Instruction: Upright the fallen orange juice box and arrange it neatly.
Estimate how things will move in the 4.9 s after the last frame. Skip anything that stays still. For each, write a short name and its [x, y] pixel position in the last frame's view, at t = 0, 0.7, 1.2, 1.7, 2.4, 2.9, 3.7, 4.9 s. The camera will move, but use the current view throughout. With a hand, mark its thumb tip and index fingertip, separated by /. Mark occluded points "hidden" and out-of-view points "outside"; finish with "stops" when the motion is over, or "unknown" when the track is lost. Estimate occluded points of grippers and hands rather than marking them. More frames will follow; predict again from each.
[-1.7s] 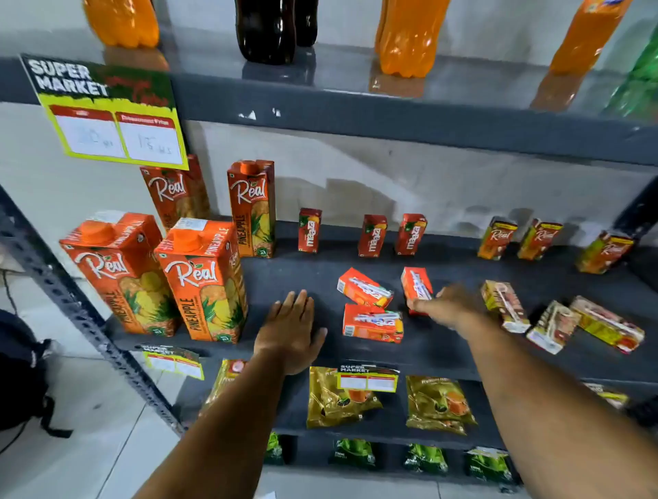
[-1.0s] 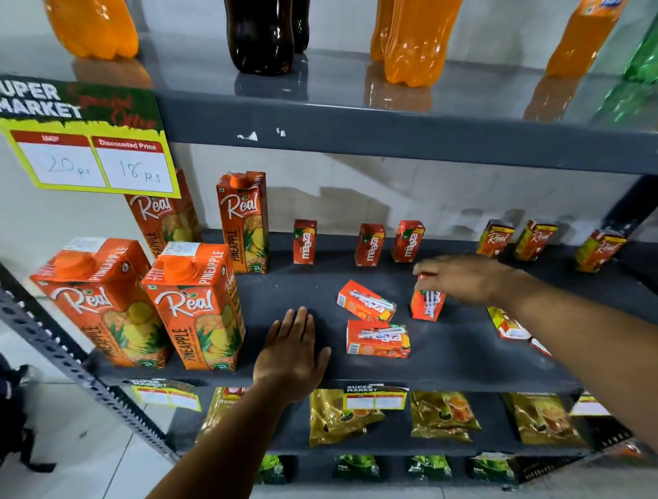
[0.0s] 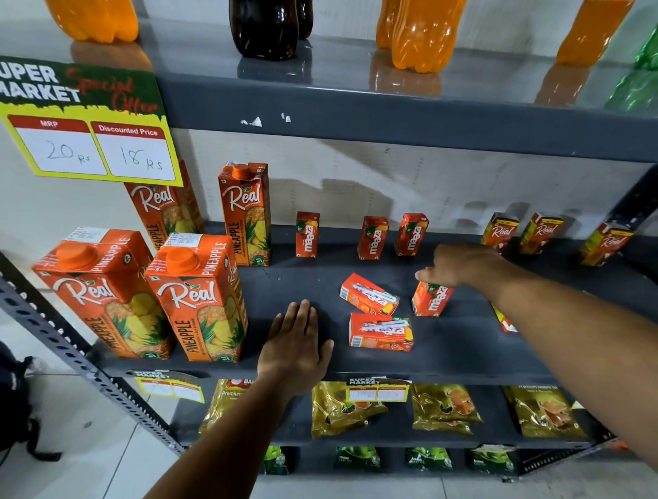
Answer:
small orange Maaza juice box: [369, 294] [362, 292] [375, 293] [375, 288] [384, 293] [387, 287] stops
small orange Maaza juice box: [380, 332] [380, 332] [380, 332] [380, 332] [380, 332] [377, 332] [342, 300] [342, 292]
right hand: [413, 274]/[441, 271] [371, 311]/[382, 290] [371, 279]/[370, 270] [385, 282]/[370, 265] [354, 272]/[369, 253] [401, 353]/[398, 331] [356, 266]/[329, 267] [412, 241]/[428, 213]

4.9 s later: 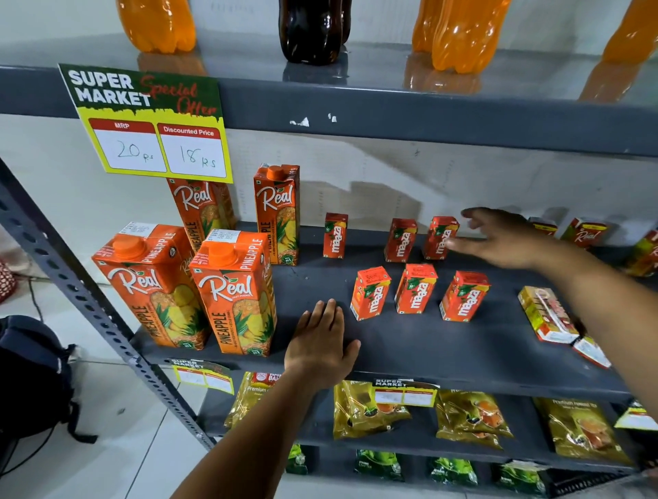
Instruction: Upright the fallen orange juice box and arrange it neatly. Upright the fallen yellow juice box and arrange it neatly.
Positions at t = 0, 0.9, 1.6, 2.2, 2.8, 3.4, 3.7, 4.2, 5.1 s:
small yellow-orange Real juice box: [548, 314] [548, 311] [576, 301] [564, 305] [558, 297] stops
small yellow-orange Real juice box: [591, 350] [591, 350] [591, 350] [591, 350] [596, 341] [616, 304] [597, 307] [600, 306] [594, 311]
left hand: [356, 338]/[338, 302] [460, 363]/[433, 347] [462, 365]/[427, 344] [477, 366]/[435, 331] [475, 365]/[433, 333] stops
right hand: [443, 242]/[460, 215] [550, 332]/[570, 323] [578, 274]/[560, 275] [553, 282]/[585, 284] [631, 347]/[583, 314] [611, 323]/[622, 298] [600, 325]/[611, 306] [593, 319]/[630, 304] [640, 291]/[598, 282]

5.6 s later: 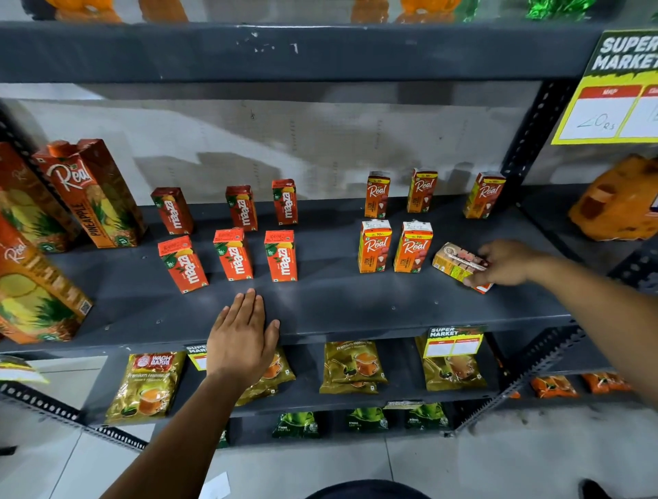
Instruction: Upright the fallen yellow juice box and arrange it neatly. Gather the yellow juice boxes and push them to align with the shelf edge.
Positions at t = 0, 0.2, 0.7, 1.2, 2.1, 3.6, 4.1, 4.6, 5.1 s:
small yellow-orange Real juice box: [374, 246] [374, 246] [374, 246] [374, 246] [374, 246] [373, 241] [386, 246] [439, 264] [448, 283]
small yellow-orange Real juice box: [413, 247] [413, 247] [413, 247] [413, 247] [413, 247] [413, 247] [413, 247] [470, 268] [479, 285]
small yellow-orange Real juice box: [462, 268] [462, 267] [475, 233] [470, 249] [494, 255] [486, 249] [479, 249] [504, 267] [511, 281]
left hand: [274, 319]/[255, 302] [274, 319]/[255, 302] [274, 319]/[255, 300] [274, 320]/[255, 303] [273, 320]/[255, 299] [392, 266]/[380, 233] [408, 269]/[400, 246] [474, 286]/[447, 263] [474, 314]/[451, 283]
right hand: [465, 286]/[482, 260] [465, 286]/[473, 267] [457, 255]/[479, 247] [498, 244]/[474, 238] [460, 221]/[493, 218] [498, 252]/[489, 230] [472, 272]/[468, 248] [485, 297]/[485, 263] [494, 312]/[492, 286]

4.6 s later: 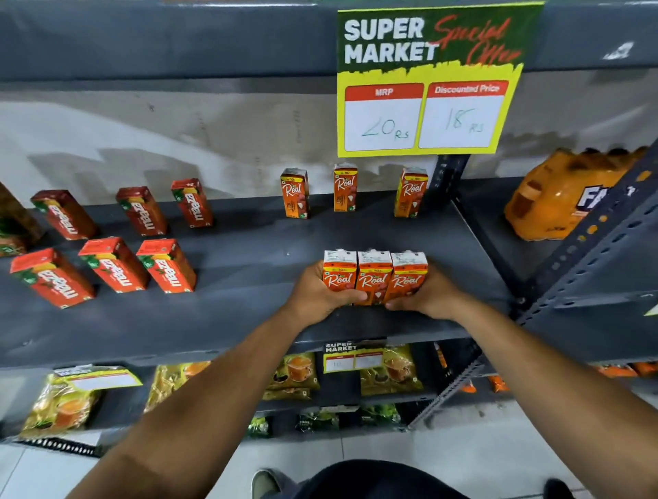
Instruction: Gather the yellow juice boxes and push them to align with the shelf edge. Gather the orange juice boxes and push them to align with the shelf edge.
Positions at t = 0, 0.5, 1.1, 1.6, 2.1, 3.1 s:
small orange Maaza juice box: [167, 265] [167, 265] [167, 265] [167, 265] [169, 265] [145, 304]
small orange Maaza juice box: [114, 264] [114, 264] [114, 264] [114, 264] [114, 264] [117, 307]
small orange Maaza juice box: [52, 278] [52, 278] [52, 278] [52, 278] [51, 276] [78, 308]
small yellow-orange Real juice box: [339, 274] [348, 294] [351, 295] [354, 302] stops
small yellow-orange Real juice box: [373, 277] [383, 295] [386, 295] [391, 297] [391, 297] hidden
small yellow-orange Real juice box: [406, 276] [415, 289] [417, 288] [431, 291] [431, 291] hidden
left hand: [369, 299]/[352, 271] [373, 328]/[355, 292] [375, 328]/[350, 287] [221, 337]/[180, 290] [65, 305]/[31, 264] [83, 339]/[89, 308]
right hand: [387, 309]/[387, 272] [394, 326]/[394, 297] [396, 329]/[394, 297] [407, 390]/[418, 374] [152, 295]/[181, 248] [120, 347]/[133, 313]

